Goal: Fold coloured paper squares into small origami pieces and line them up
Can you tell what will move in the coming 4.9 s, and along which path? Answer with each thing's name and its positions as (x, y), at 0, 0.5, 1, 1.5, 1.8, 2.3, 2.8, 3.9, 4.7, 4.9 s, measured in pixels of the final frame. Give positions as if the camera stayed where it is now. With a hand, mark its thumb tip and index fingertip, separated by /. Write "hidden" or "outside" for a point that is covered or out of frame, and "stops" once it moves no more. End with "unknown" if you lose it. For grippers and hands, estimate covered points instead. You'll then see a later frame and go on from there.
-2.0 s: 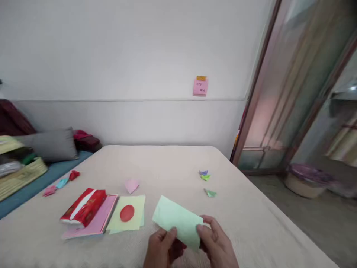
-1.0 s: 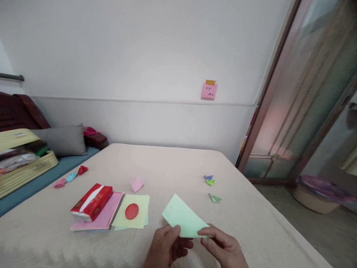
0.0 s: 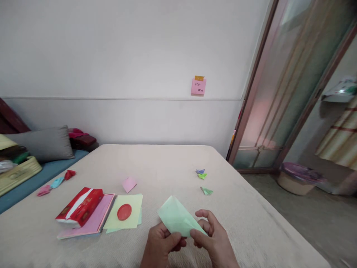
light green origami paper: (178, 219) (173, 212) (186, 223) (184, 219) (188, 226) (182, 220) (185, 222) (184, 233) (184, 239) (185, 240)
left hand: (183, 232)/(185, 229) (176, 222)/(175, 215) (182, 235)/(185, 237) (176, 220)/(179, 229) (180, 227)/(182, 235) (175, 231)/(174, 231) (175, 228)/(179, 228) (184, 234)/(186, 238) (182, 233)/(179, 236) (183, 232)/(181, 235)
right hand: (192, 229)/(196, 219) (195, 236)/(195, 222) (192, 229)/(191, 230) (189, 229)/(188, 229) (190, 234)/(192, 229) (193, 229)/(202, 236) (192, 239)/(194, 227) (191, 227)/(194, 229) (190, 233)/(194, 237) (190, 235)/(195, 239)

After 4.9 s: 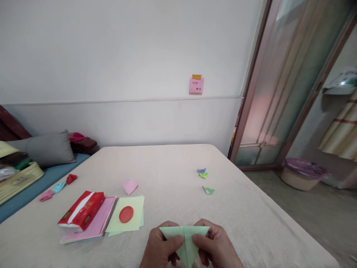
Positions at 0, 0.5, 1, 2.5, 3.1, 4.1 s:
light green origami paper: (186, 241) (187, 245) (188, 245) (184, 253) (191, 248) (191, 243)
left hand: (185, 234)/(183, 237) (184, 235)/(186, 233) (186, 238)/(186, 235) (185, 264)/(188, 234) (181, 225)/(182, 240) (182, 225)/(183, 248)
right hand: (192, 236)/(196, 240) (192, 234)/(194, 237) (193, 236)/(194, 238) (195, 257)/(192, 260) (194, 237)/(196, 243) (192, 232)/(194, 238)

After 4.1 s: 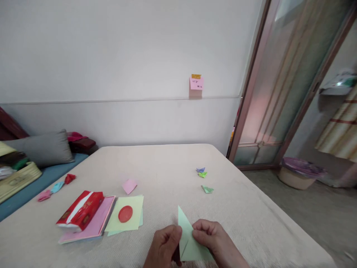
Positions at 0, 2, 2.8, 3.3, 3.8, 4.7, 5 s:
light green origami paper: (190, 241) (187, 251) (194, 241) (186, 241) (187, 236) (182, 240) (182, 240)
left hand: (181, 224)/(182, 247) outside (189, 238)/(192, 240) (188, 239)/(191, 234) (178, 233)/(184, 231) (180, 238)/(188, 233) (181, 239)/(186, 230)
right hand: (191, 231)/(193, 237) outside/(201, 258) (195, 241)/(197, 249) (193, 240)/(193, 253) (200, 233)/(207, 243) (194, 245)/(192, 236) (189, 238)/(189, 248)

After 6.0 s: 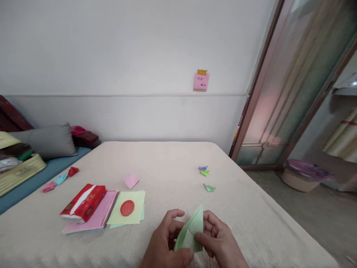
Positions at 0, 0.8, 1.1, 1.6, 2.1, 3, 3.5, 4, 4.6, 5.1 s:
light green origami paper: (191, 232) (199, 234) (199, 233) (190, 232) (191, 224) (189, 242) (188, 221) (186, 226) (191, 225) (189, 231)
left hand: (194, 256)/(185, 215) (191, 254)/(200, 245) (188, 239)/(200, 239) (183, 245)/(193, 226) (186, 236)/(189, 221) (179, 234)/(188, 225) (189, 229)/(188, 219) (182, 221)/(184, 232) (188, 232)/(176, 207) (186, 240)/(180, 214)
right hand: (194, 234)/(195, 225) (195, 235)/(200, 233) (193, 236)/(199, 234) (193, 234)/(194, 227) (192, 230)/(193, 210) (197, 231)/(189, 233) (199, 223)/(196, 219) (194, 229)/(191, 225) (199, 223)/(200, 217) (197, 228)/(197, 226)

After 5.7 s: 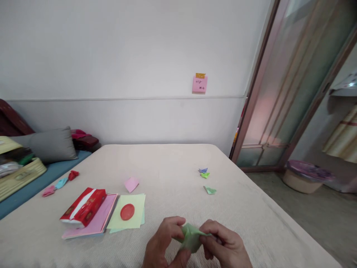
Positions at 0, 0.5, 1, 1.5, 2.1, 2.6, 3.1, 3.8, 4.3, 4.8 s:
light green origami paper: (191, 237) (191, 239) (190, 242) (193, 246) (196, 244) (193, 241) (194, 245) (198, 247) (193, 239) (193, 235)
left hand: (187, 248)/(186, 242) (186, 245)/(180, 216) (180, 250)/(181, 226) (185, 246)/(183, 247) (185, 246)/(189, 250) (183, 241)/(187, 246) (187, 248)/(190, 239) (193, 247)/(191, 242) (185, 235)/(190, 231) (180, 242)/(189, 249)
right hand: (200, 235)/(200, 240) (199, 233)/(198, 227) (200, 237)/(200, 246) (204, 242)/(202, 248) (204, 238)/(202, 245) (201, 245)/(195, 235) (196, 243)/(190, 241) (196, 234)/(190, 240) (200, 234)/(194, 232) (204, 239)/(203, 241)

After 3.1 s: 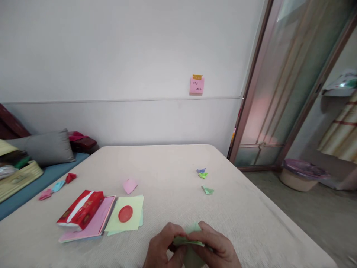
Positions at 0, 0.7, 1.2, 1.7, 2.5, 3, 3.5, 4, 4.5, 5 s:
light green origami paper: (191, 244) (195, 247) (189, 238) (189, 234) (186, 229) (191, 230) (188, 238) (183, 232) (182, 235) (189, 250)
left hand: (184, 248)/(187, 239) (190, 246)/(188, 241) (182, 234)/(187, 231) (177, 242)/(186, 248) (177, 242)/(173, 246) (186, 243)/(178, 228) (183, 230)/(178, 242) (174, 217)/(173, 233) (173, 232)/(174, 214) (172, 218)/(184, 227)
right hand: (192, 242)/(186, 240) (193, 234)/(187, 240) (196, 234)/(191, 231) (201, 238)/(199, 240) (195, 232)/(200, 249) (189, 238)/(187, 236) (187, 237)/(193, 244) (190, 235)/(184, 232) (194, 243)/(193, 206) (194, 248)/(194, 253)

